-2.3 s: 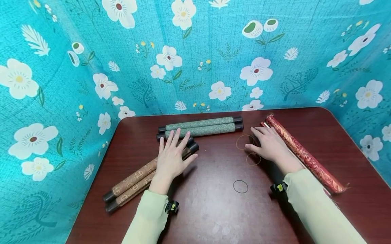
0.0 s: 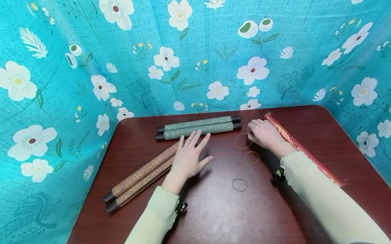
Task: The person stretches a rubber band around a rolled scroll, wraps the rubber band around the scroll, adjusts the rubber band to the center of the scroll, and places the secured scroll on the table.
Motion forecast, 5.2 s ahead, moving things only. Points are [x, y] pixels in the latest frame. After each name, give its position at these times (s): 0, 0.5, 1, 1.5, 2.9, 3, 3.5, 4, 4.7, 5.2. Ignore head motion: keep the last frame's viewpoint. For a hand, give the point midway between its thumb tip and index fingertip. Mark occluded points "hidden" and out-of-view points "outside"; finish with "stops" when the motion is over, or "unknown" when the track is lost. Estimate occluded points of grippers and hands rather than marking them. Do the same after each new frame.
yellow rubber band: [243, 140] [242, 136] [234, 133] [231, 135] [229, 134] [229, 134] [228, 139] [230, 136] [233, 141] [237, 144]
left hand: [215, 146] [229, 142] [235, 139] [232, 138] [232, 125] [232, 125] [229, 126] [229, 123] [232, 127] [224, 125]
right hand: [255, 133] [250, 129] [243, 132] [241, 132] [235, 132] [235, 132] [240, 130] [235, 137] [230, 141] [232, 139]

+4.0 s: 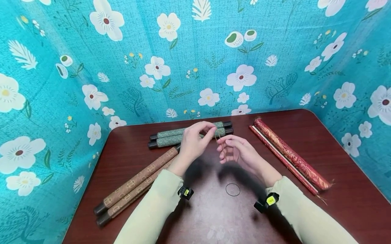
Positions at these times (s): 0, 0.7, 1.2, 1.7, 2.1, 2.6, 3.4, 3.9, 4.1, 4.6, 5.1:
brown patterned scroll: [145, 182] [145, 182] [145, 182] [145, 182] [145, 182] [147, 176] [146, 176] [150, 173] [157, 166] [172, 152] [184, 146]
yellow rubber band: [220, 140] [223, 145] [227, 148] [234, 146] [235, 145] [238, 148] [238, 150] [237, 149] [236, 147] [237, 141] [240, 131]
left hand: [219, 127] [222, 132] [215, 130] [186, 144] [167, 157] [163, 163] [163, 167] [166, 164] [171, 159] [188, 146] [200, 142]
right hand: [225, 142] [220, 145] [223, 143] [229, 142] [232, 143] [235, 144] [235, 146] [234, 146] [233, 145] [235, 139] [238, 130]

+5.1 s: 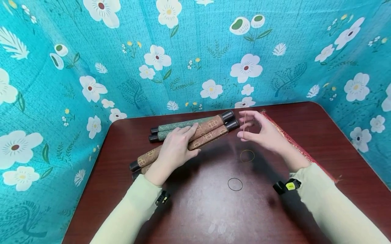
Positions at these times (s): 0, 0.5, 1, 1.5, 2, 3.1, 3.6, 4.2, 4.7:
yellow rubber band: [244, 126] [239, 123] [235, 127] [233, 128] [232, 130] [221, 131] [221, 130] stops
right hand: [242, 125] [238, 122] [235, 126] [234, 128] [232, 130] [244, 125] [231, 134] [226, 131] [229, 140]

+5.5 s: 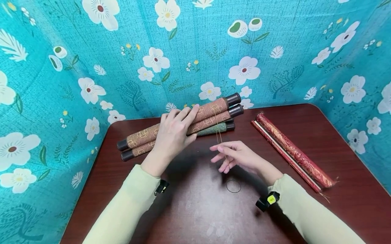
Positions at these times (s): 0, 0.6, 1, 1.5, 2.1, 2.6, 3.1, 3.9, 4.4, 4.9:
brown patterned scroll: [181, 127] [180, 127] [180, 129] [178, 135] [180, 138] [181, 139] [181, 140] [184, 143] stops
yellow rubber band: [218, 133] [212, 130] [212, 131] [217, 130] [220, 126] [223, 125] [225, 125] [229, 127] stops
left hand: [201, 120] [197, 117] [197, 119] [198, 126] [201, 130] [202, 133] [202, 133] [204, 136] [206, 138] [206, 139]
right hand: [218, 149] [223, 136] [222, 136] [222, 134] [224, 126] [225, 123] [227, 122] [231, 127] [231, 130] [231, 132]

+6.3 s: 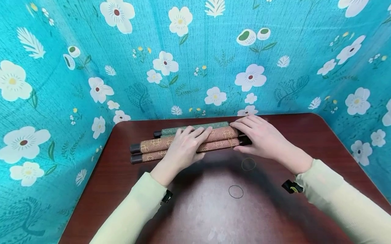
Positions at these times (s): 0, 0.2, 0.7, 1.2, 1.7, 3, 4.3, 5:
brown patterned scroll: [191, 143] [192, 143] [193, 144] [194, 143] [195, 143] [208, 129] [208, 128] [212, 129]
yellow rubber band: [232, 138] [231, 139] [229, 140] [232, 138] [231, 139] [248, 127] [249, 125] [254, 126]
left hand: [212, 141] [213, 142] [215, 143] [216, 142] [218, 142] [200, 132] [202, 131] [205, 128]
right hand: [236, 137] [234, 139] [230, 140] [235, 138] [233, 138] [249, 126] [248, 123] [255, 123]

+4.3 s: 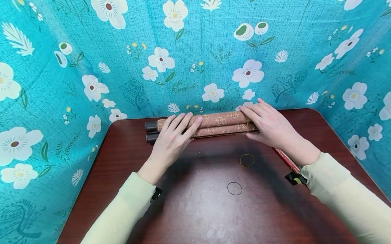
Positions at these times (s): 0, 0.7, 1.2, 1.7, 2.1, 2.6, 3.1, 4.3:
yellow rubber band: [247, 122] [252, 123] [252, 123] [249, 125] [249, 125] [249, 126] [249, 128] [251, 129]
left hand: [200, 129] [203, 126] [205, 132] [204, 130] [205, 131] [205, 133] stops

